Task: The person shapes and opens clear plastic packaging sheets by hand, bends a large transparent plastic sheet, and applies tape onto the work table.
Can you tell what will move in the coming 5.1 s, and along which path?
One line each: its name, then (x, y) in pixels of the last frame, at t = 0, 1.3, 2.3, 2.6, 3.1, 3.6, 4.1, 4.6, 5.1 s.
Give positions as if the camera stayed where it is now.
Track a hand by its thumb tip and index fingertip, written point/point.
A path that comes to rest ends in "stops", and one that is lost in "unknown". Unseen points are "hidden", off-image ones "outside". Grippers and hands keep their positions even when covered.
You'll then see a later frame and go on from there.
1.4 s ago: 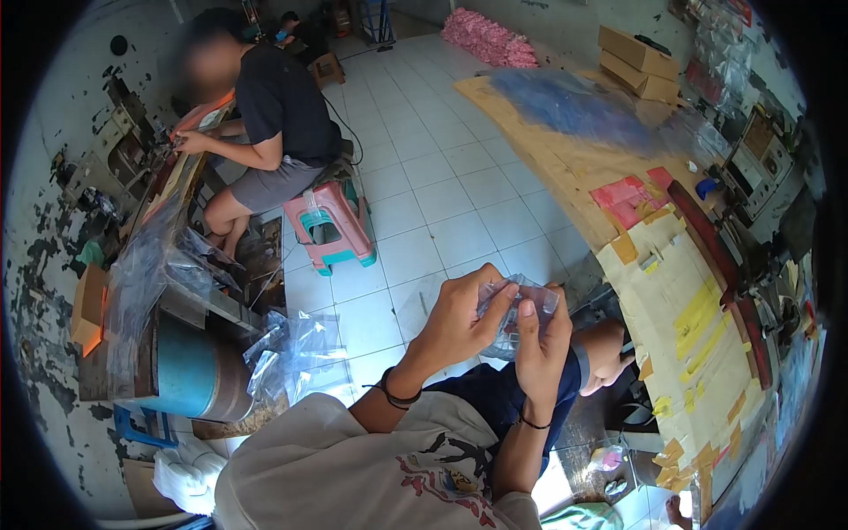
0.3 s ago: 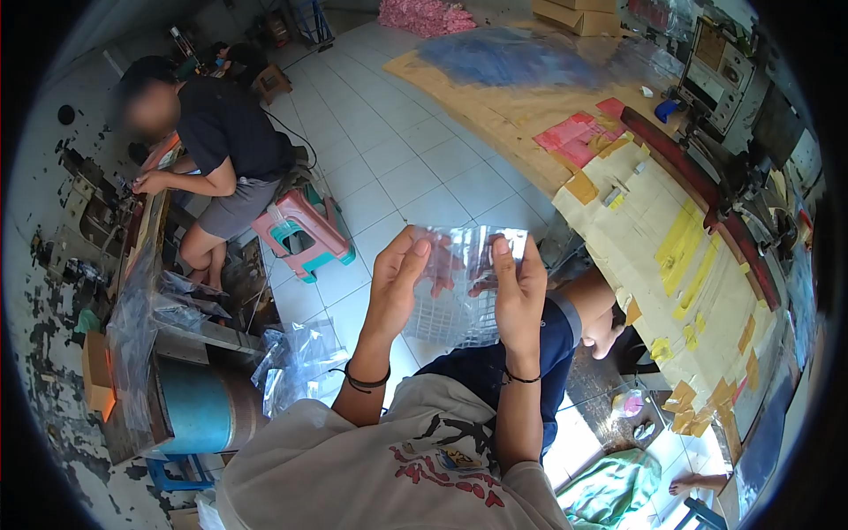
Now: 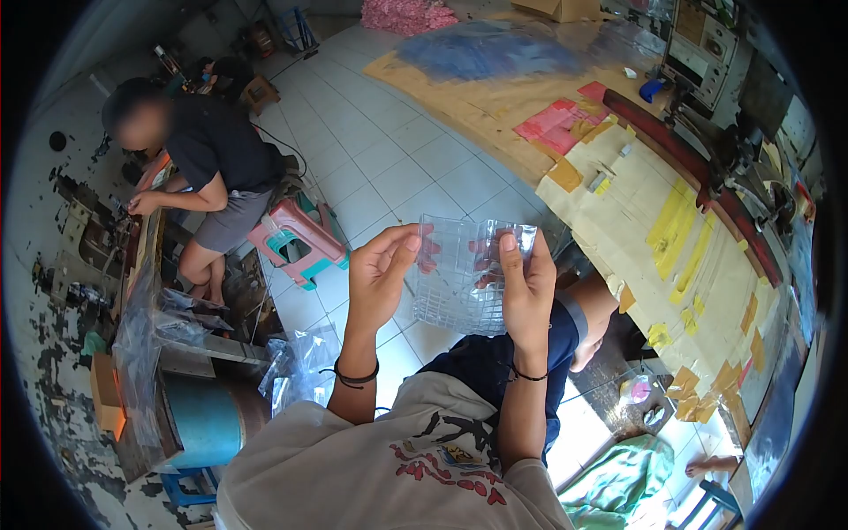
clear ribbed plastic packaging sheet: (468, 273) (448, 275) (453, 214) (434, 209) (458, 213) (479, 206) (476, 208) (448, 231) (446, 242)
left hand: (416, 239)/(426, 229) (408, 247)/(422, 245) (431, 248)/(436, 229) (426, 244)/(433, 209) (412, 235)/(437, 230) (431, 250)/(447, 251) (426, 245)/(439, 251) (405, 216)/(403, 237) (399, 213)/(396, 243)
right hand: (508, 235)/(497, 241) (469, 242)/(472, 239) (475, 242)/(484, 220) (441, 250)/(462, 202) (501, 232)/(483, 214) (525, 224)/(506, 206) (520, 224)/(500, 206) (489, 240)/(473, 221) (487, 258)/(473, 240)

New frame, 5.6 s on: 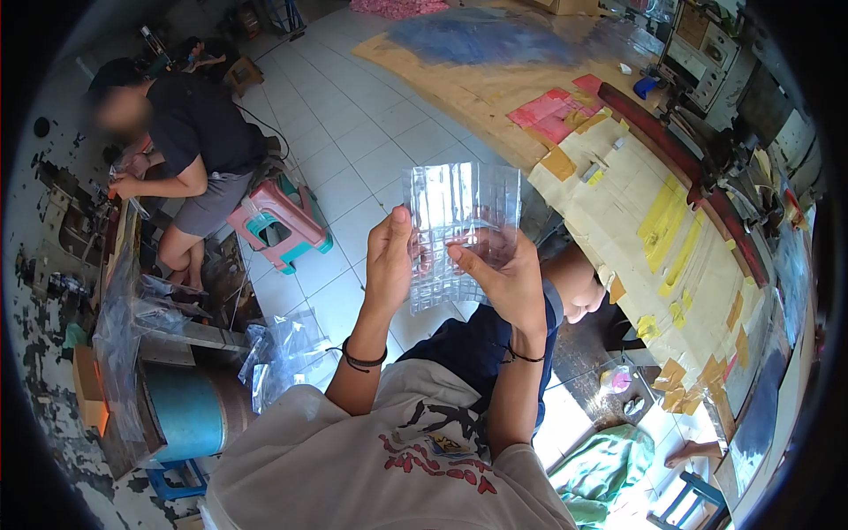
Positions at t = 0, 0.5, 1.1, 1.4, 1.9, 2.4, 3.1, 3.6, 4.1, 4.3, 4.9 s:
clear ribbed plastic packaging sheet: (458, 233) (456, 226) (432, 228) (430, 221) (432, 217) (438, 217) (419, 213) (398, 202) (383, 208) stops
left hand: (394, 204)/(434, 217) (416, 204)/(427, 230) (369, 198)/(401, 220) (447, 232)/(427, 200) (413, 206)/(383, 169) (414, 205)/(434, 199) (433, 228)/(416, 196) (389, 213)/(373, 180) (378, 212)/(354, 188) (380, 215)/(359, 190) (401, 220)/(369, 181)
right hand: (453, 252)/(465, 226) (449, 242)/(464, 217) (447, 240)/(437, 240) (439, 242)/(438, 238) (451, 240)/(446, 228) (446, 241)/(445, 231) (450, 229)/(451, 218) (449, 256)/(456, 229) (415, 282)/(443, 231) (415, 275)/(443, 234) (425, 266)/(451, 249)

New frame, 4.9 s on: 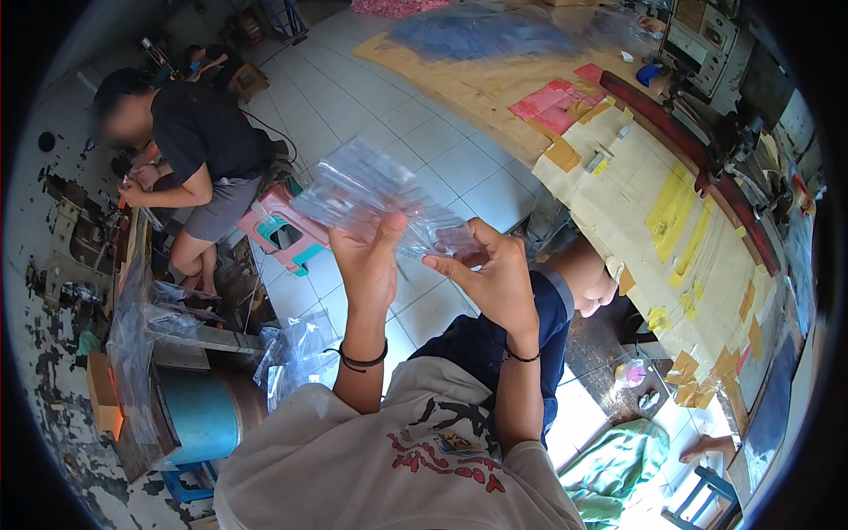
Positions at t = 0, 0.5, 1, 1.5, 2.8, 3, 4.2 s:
clear ribbed plastic packaging sheet: (384, 205) (385, 216) (380, 206) (386, 197) (429, 207) (452, 226) (459, 246)
left hand: (401, 217)/(369, 179) (425, 235)/(413, 215) (421, 214)/(405, 184) (413, 212)/(404, 179) (424, 213)/(432, 193) (443, 224)/(456, 213) (434, 230)/(444, 219)
right hand: (429, 262)/(455, 245) (433, 260)/(457, 219) (437, 227)/(471, 196) (437, 229)/(450, 203) (466, 230)/(475, 220) (474, 222)/(474, 224) (480, 229)/(481, 211)

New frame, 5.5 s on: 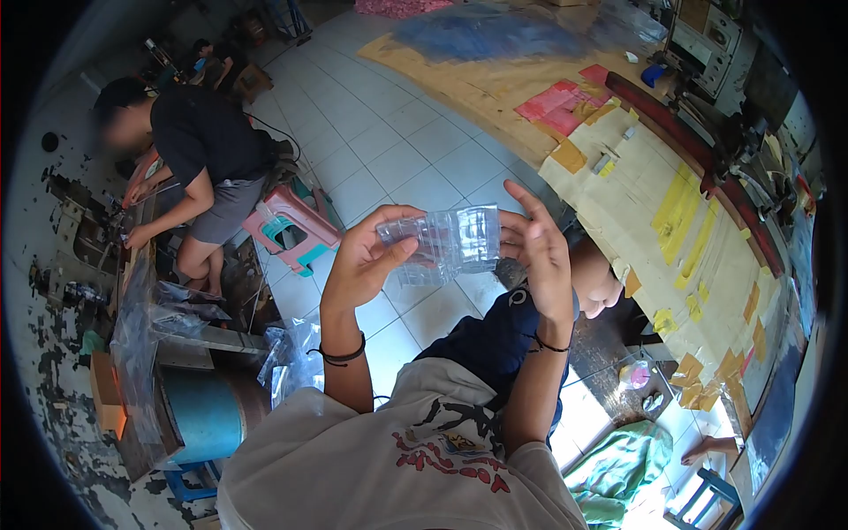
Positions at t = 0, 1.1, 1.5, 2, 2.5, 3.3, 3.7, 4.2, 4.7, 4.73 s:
clear ribbed plastic packaging sheet: (441, 242) (488, 235) (465, 246) (478, 245) (478, 248) (475, 246) (480, 229) (467, 212) (438, 198) (439, 200)
left hand: (414, 244)/(424, 218) (447, 222)/(457, 241) (438, 239)/(450, 253) (462, 266)/(475, 280) (461, 256)/(465, 266) (440, 273)/(451, 271) (445, 248)/(447, 253) (436, 252)/(440, 259) (398, 223)/(419, 225) (397, 223)/(419, 225)
right hand: (511, 227)/(504, 187) (515, 225)/(507, 243) (486, 237)/(486, 260) (497, 248)/(499, 280) (477, 258)/(472, 268) (482, 261)/(486, 262) (493, 245)/(492, 251) (497, 237)/(496, 246) (478, 227)/(479, 244) (480, 232)/(480, 250)

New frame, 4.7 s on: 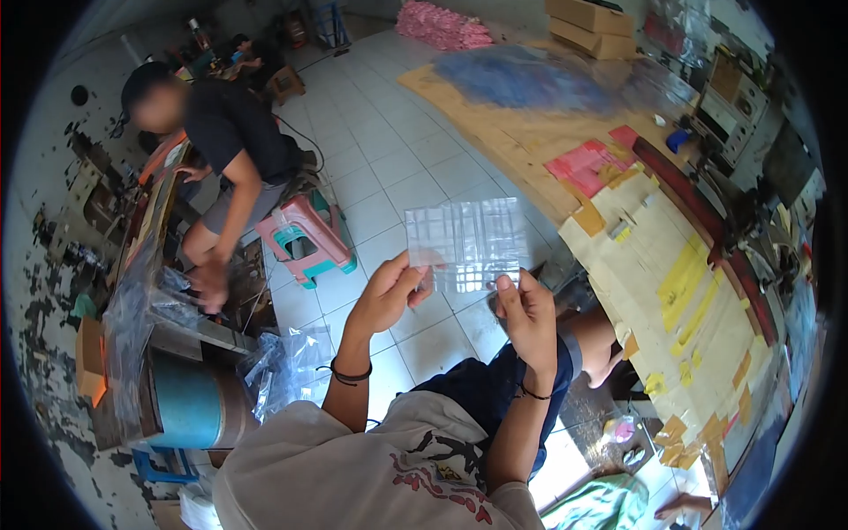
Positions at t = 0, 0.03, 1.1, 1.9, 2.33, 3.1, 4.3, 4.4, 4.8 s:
clear ribbed plastic packaging sheet: (464, 246) (465, 248) (439, 283) (458, 278) (469, 287) (468, 298) stops
left hand: (422, 264)/(441, 268) (421, 264)/(441, 269) (443, 255)/(442, 240) (442, 264)/(453, 252) (458, 291)/(462, 280) (476, 294)/(480, 288) (456, 271)/(470, 290) stops
right hand: (498, 279)/(495, 295) (499, 285)/(495, 301) (438, 313)/(449, 301) (459, 281)/(477, 248) (453, 289)/(492, 255) (498, 269)/(492, 271) (465, 275)/(467, 269) stops

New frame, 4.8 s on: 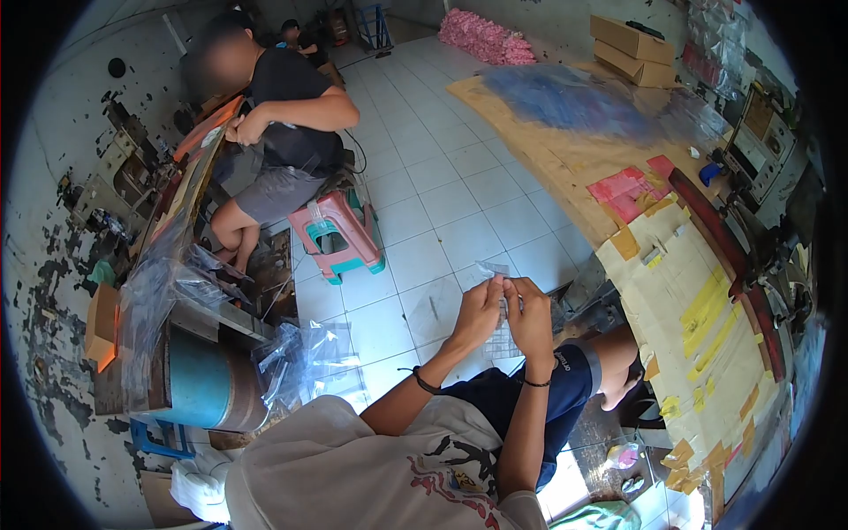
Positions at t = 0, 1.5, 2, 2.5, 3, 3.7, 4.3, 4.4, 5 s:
clear ribbed plastic packaging sheet: (501, 313) (514, 295) (524, 288) (525, 297) (521, 323) (540, 340) (521, 319) (524, 322) (532, 350)
left hand: (499, 278)/(507, 295) (503, 303)/(511, 288) (508, 297)/(513, 274) (519, 308)/(510, 300) (528, 296)/(511, 305) (538, 329)/(517, 338) (520, 308)/(508, 315) (524, 306)/(510, 317) (545, 324)/(540, 318)
right hand: (508, 284)/(508, 279) (517, 305)/(550, 262) (528, 306)/(571, 265) (518, 299)/(546, 275) (540, 298)/(537, 294) (572, 315)/(555, 319) (521, 320)/(532, 308) (524, 320)/(535, 303) (555, 314)/(548, 314)

